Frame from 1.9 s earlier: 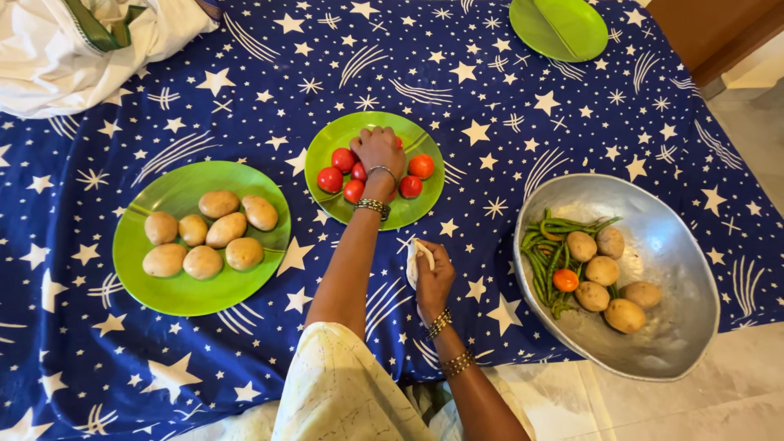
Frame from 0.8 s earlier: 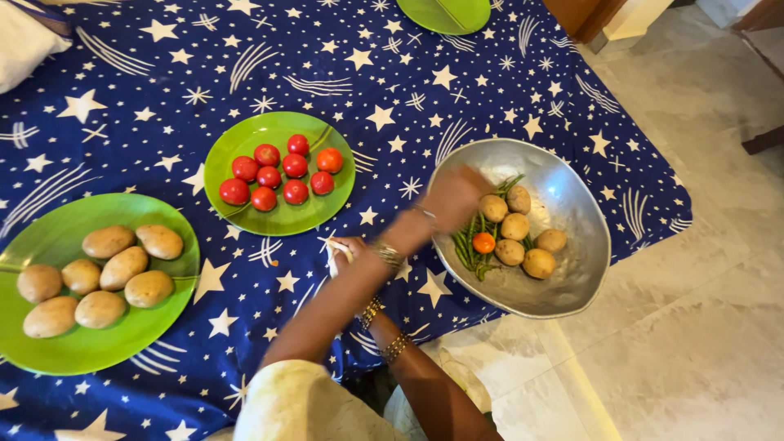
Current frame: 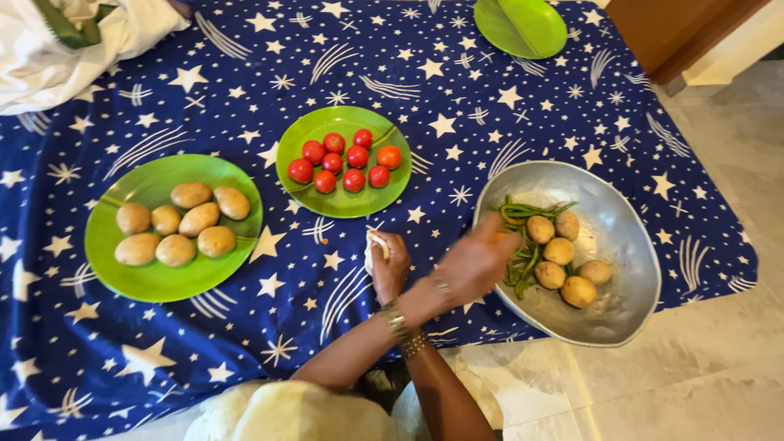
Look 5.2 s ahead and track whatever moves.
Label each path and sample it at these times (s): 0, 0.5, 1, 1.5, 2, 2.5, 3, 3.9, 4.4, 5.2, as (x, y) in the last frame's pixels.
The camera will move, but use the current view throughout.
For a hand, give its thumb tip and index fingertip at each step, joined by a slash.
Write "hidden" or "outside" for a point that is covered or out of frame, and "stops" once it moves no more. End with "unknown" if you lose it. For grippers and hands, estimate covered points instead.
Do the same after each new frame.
small orange-red tomato: (416, 246) (356, 241) (349, 239) (353, 235) (360, 237) (361, 237) (357, 233) (355, 229) (365, 237) (352, 226)
small white wiping cloth: (374, 250) (376, 237) (356, 233) (363, 233) (373, 233) (373, 234) (367, 232) (366, 231) (379, 233) (358, 235)
left hand: (501, 257)/(514, 247) (355, 253)/(353, 223) (352, 248)/(346, 220) (351, 245)/(347, 216) (363, 249)/(360, 224) (363, 250)/(360, 225) (359, 246)/(353, 221) (357, 238)/(354, 216) (366, 250)/(365, 224) (352, 235)/(354, 217)
right hand: (376, 244)/(374, 234) (376, 240)/(379, 222) (369, 254)/(354, 222) (367, 246)/(360, 219) (374, 245)/(369, 220) (373, 246)/(367, 221) (368, 243)/(362, 218) (369, 246)/(362, 222) (377, 245)/(375, 220) (362, 251)/(353, 227)

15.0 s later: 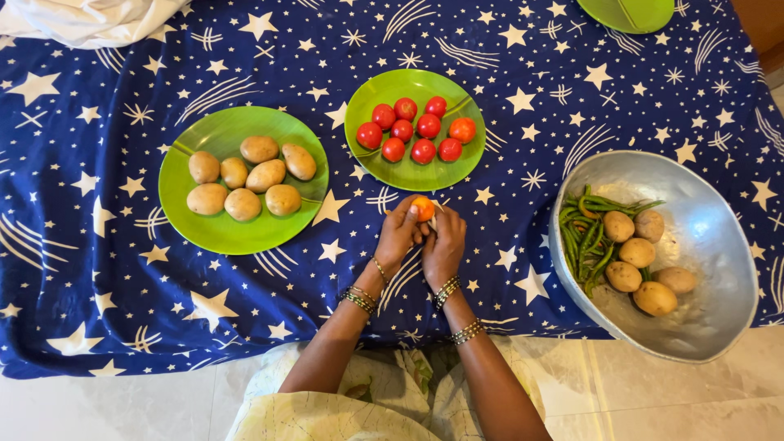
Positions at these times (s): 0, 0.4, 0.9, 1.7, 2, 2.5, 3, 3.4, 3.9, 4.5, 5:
small orange-red tomato: (423, 208) (431, 213) (423, 218) (421, 220) (422, 219) (421, 218) (420, 219) (431, 213) (430, 213) (395, 192) (414, 213)
small white wiping cloth: (436, 209) (441, 216) (452, 213) (432, 215) (445, 214) (449, 216) (437, 215) (446, 213) (445, 212) (436, 213) (433, 211)
left hand: (416, 206)/(427, 200) (427, 221)/(432, 198) (427, 235)/(423, 197) (427, 234)/(421, 197) (423, 234)/(425, 202) (422, 234)/(423, 208) (423, 232)/(422, 207) (429, 226)/(426, 204) (430, 226)/(425, 202) (397, 195)/(389, 179) (416, 223)/(415, 198)
right hand: (435, 230)/(434, 205) (443, 228)/(440, 204) (451, 226)/(453, 202) (438, 231)/(429, 207) (445, 227)/(444, 202) (452, 231)/(445, 213) (442, 232)/(434, 212) (445, 225)/(442, 205) (444, 224)/(442, 204) (436, 226)/(439, 202) (436, 229)/(432, 200)

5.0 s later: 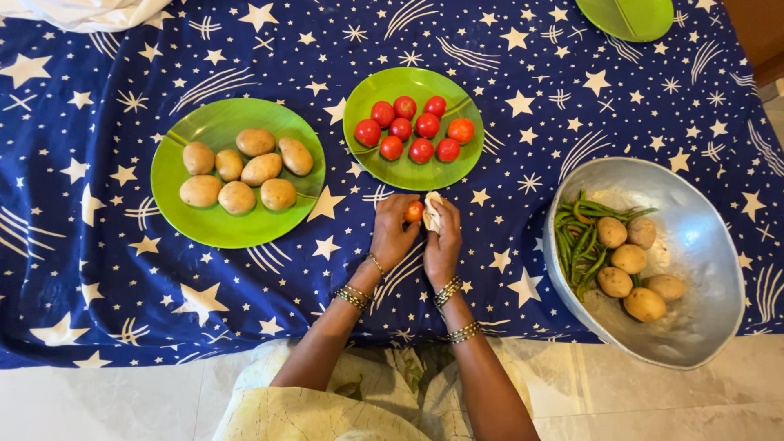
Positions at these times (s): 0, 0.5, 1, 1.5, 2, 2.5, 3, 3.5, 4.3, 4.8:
small white wiping cloth: (432, 211) (419, 208) (422, 217) (447, 214) (436, 213) (428, 214) (426, 215) (450, 215) (441, 215) (426, 218)
left hand: (416, 222)/(416, 197) (411, 219)/(411, 180) (417, 224)/(414, 203) stops
right hand: (435, 228)/(433, 199) (422, 228)/(414, 211) (431, 227)/(430, 210) (447, 223)/(448, 204) (440, 224)/(438, 203) (433, 228)/(429, 210) (431, 231)/(426, 216) (449, 230)/(449, 207) (443, 233)/(441, 209) (439, 233)/(430, 216)

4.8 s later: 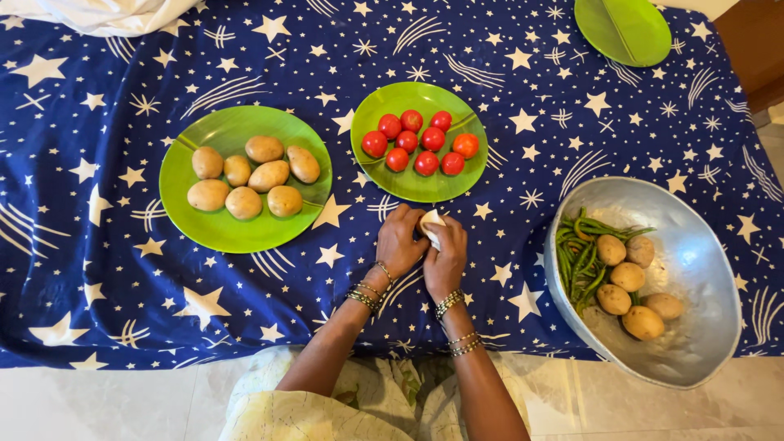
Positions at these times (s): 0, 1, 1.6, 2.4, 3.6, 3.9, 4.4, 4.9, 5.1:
left hand: (428, 236)/(425, 213) (420, 240)/(414, 213) (424, 238)/(416, 211) (429, 233)/(420, 207) (426, 237)/(431, 212) (430, 219)/(422, 199) (423, 219)/(416, 198) (417, 215)/(424, 205) (421, 216)/(424, 208)

